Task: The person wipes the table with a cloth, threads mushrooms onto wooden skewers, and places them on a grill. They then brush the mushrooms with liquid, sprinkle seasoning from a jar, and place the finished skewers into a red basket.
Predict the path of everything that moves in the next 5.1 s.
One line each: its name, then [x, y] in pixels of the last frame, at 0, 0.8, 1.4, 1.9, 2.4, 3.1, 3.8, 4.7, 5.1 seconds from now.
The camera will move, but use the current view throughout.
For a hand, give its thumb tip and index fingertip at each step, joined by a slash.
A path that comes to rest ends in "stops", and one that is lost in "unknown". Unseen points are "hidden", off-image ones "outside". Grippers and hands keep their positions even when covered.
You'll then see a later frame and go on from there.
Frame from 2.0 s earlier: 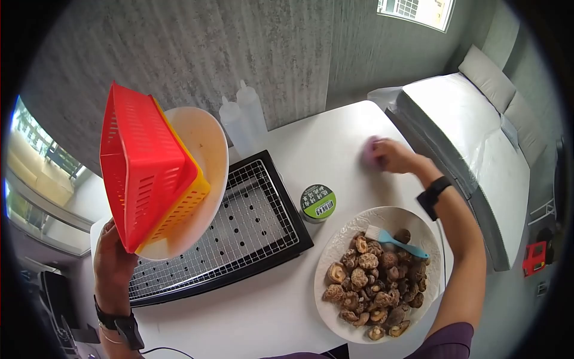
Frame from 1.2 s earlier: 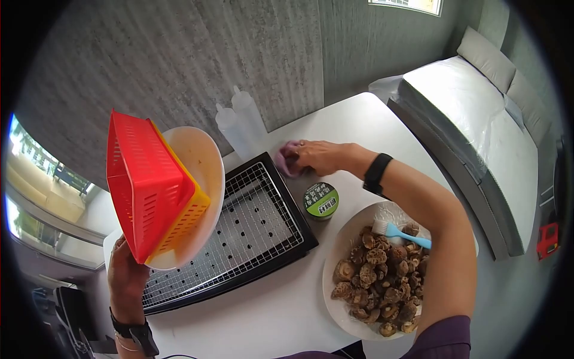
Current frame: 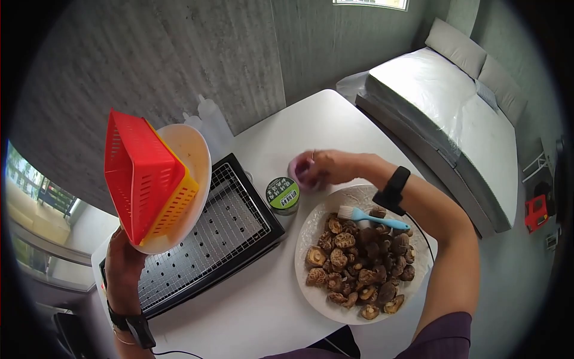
purple cloth: [303, 171] [296, 121] [286, 107] [369, 131] [393, 141] [392, 142] [275, 193] [346, 129] [429, 164]
plate with stacked red and yellow baskets: [157, 182] [148, 191] [180, 162] [279, 120] [293, 119] [288, 122] stops
seasoning jar with green lid: [283, 196] [283, 196] [283, 196] [283, 196] [283, 196] [283, 196] [252, 151] [288, 181] [288, 181]
left hand: [124, 226]/[139, 215] [119, 233]/[129, 223] [144, 201]/[154, 190] [241, 147]/[246, 142] [267, 141]/[273, 137] [285, 177]/[273, 155] [261, 170]/[246, 132] [291, 226]/[286, 175] [224, 316]/[216, 292]
right hand: [322, 181]/[310, 182] [312, 133]/[298, 132] [293, 122]/[286, 118] [375, 142]/[370, 138] [401, 157]/[396, 154] [400, 155]/[396, 153] [291, 203]/[285, 203] [355, 135]/[352, 136] [437, 168]/[433, 165]

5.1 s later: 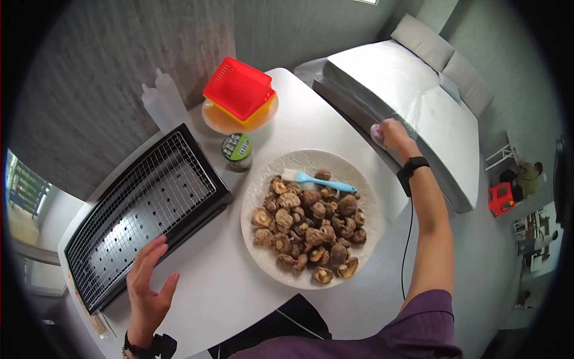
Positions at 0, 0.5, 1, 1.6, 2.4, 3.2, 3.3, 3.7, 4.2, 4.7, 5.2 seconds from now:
purple cloth: [377, 134] [407, 191] [380, 197] [395, 208] [305, 306] [397, 244] [413, 242] [424, 236] [185, 284] [152, 316] [140, 357]
left hand: [173, 275]/[162, 244] [261, 288]/[255, 264] [270, 273]/[275, 265] [258, 284]/[262, 271] [138, 358]/[133, 346] [136, 358]/[129, 347] [137, 358]/[130, 347] outside/[123, 351] outside outside unknown
right hand: [385, 137]/[382, 135] [413, 205]/[406, 195] [385, 213]/[382, 207] [402, 222]/[394, 215] [306, 317]/[300, 312] [396, 257]/[395, 250] [412, 246]/[413, 238] [422, 250]/[426, 240] [193, 297]/[187, 287] [173, 324]/[156, 318] [150, 358]/[145, 358]

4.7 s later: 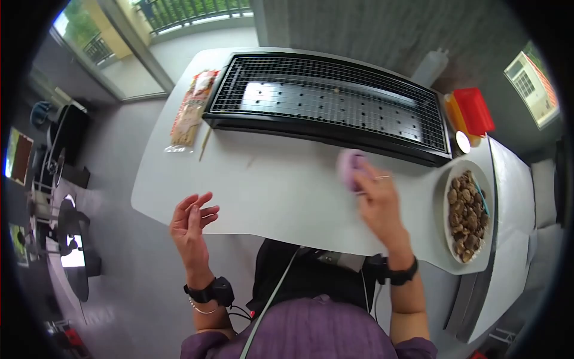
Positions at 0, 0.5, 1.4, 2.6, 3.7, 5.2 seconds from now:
purple cloth: [352, 170] [226, 197] [382, 198] [125, 196] [163, 201] [192, 182]
right hand: [367, 194]/[356, 174] [247, 208]/[234, 203] [379, 213]/[376, 194] [338, 213]/[327, 196] [355, 213]/[344, 195] [327, 197]/[315, 180]

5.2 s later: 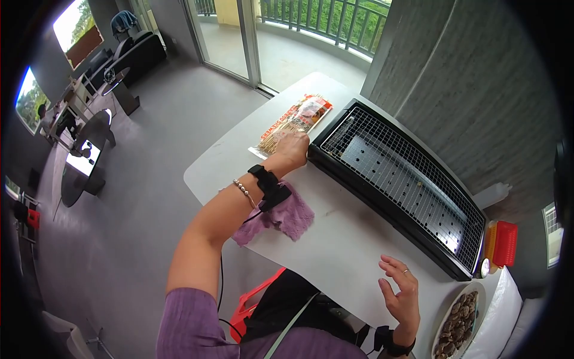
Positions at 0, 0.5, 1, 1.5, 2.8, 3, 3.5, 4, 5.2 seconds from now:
purple cloth: [280, 215] [280, 215] [280, 215] [280, 215] [282, 192] [272, 148] [313, 125] [303, 92] [401, 126]
packet of bamboo skewers: [293, 124] [293, 124] [302, 120] [295, 120] [436, 226] [442, 243] [460, 262] [465, 268] [480, 273]
loose wooden skewers: hidden [300, 118] [388, 192] [389, 184] [479, 235] [485, 248] [497, 264] [502, 265] [511, 281]
left hand: [304, 153]/[298, 149] [288, 135]/[278, 135] [303, 143]/[296, 134] [288, 137]/[277, 128] [297, 209]/[307, 189] [273, 150]/[286, 142] [296, 129]/[311, 125] [304, 96]/[308, 92] [386, 124]/[387, 128]
right hand: [383, 281]/[383, 265] [378, 271]/[380, 252] [380, 185]/[362, 187] [374, 188]/[354, 195] [445, 232]/[443, 222] [453, 246]/[451, 237] [476, 262]/[472, 254] [475, 267]/[470, 260] [486, 276]/[485, 273]

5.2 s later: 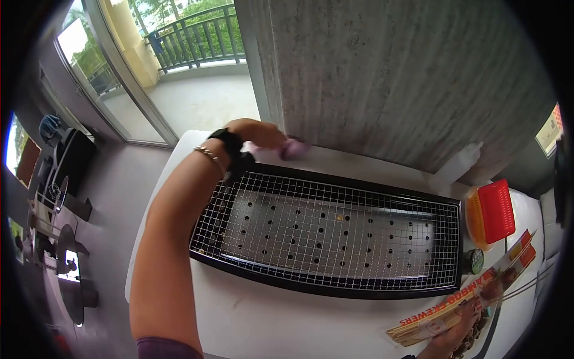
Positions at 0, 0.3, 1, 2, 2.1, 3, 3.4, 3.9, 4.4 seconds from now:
purple cloth: [291, 147] [164, 153] [147, 160] [187, 173] [174, 205] [135, 272] [219, 325] [126, 299] [153, 324]
packet of bamboo skewers: [465, 298] [467, 299] [460, 295] [456, 307] [454, 312] [413, 319] [368, 343] [380, 349] [373, 350]
loose wooden skewers: [513, 292] [515, 295] [500, 292] [500, 308] [500, 314] [469, 315] [420, 346] [436, 348] [422, 352]
left hand: [274, 154]/[279, 155] [167, 148]/[163, 153] [147, 166]/[150, 163] [188, 188]/[197, 184] [173, 222]/[182, 217] [139, 283]/[139, 267] [224, 330]/[237, 328] [127, 307]/[127, 295] [161, 337]/[164, 325]
right hand: [471, 307]/[473, 290] [466, 297]/[476, 276] [442, 277]/[453, 255] [442, 296]/[454, 270] [438, 307]/[451, 281] [412, 336]/[415, 314] outside/[367, 344] outside/[378, 350] outside/[368, 353]

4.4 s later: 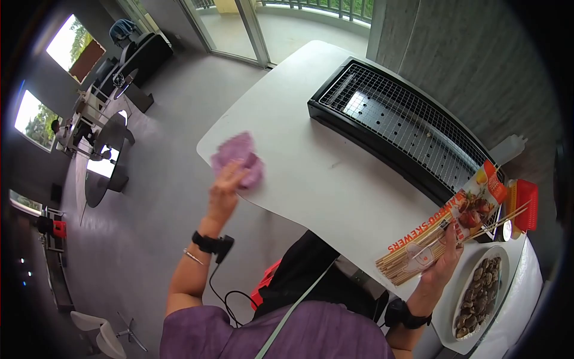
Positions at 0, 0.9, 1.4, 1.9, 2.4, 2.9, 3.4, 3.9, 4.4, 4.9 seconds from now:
purple cloth: [239, 162] [250, 145] [254, 119] [242, 112] [242, 172] [380, 187] [424, 273] [403, 217] [461, 297] [433, 329]
packet of bamboo skewers: [446, 229] [279, 120] [279, 112] [283, 108] stops
loose wooden skewers: [486, 228] [301, 103] [299, 127] [298, 120] [292, 131] stops
left hand: [231, 184]/[246, 170] [264, 142]/[264, 133] [262, 114]/[265, 106] [246, 92]/[246, 95] [247, 190]/[251, 178] [358, 199]/[377, 200] [400, 271]/[425, 276] [388, 233]/[401, 232] [451, 295]/[459, 302] [427, 332]/[431, 336]
right hand: [450, 227]/[448, 219] [273, 116]/[273, 116] [290, 133]/[293, 122] [288, 125]/[300, 109] [389, 185]/[389, 162] [460, 264]/[464, 254] [467, 297]/[471, 291] [469, 343]/[475, 338] outside [456, 344]/[460, 340]

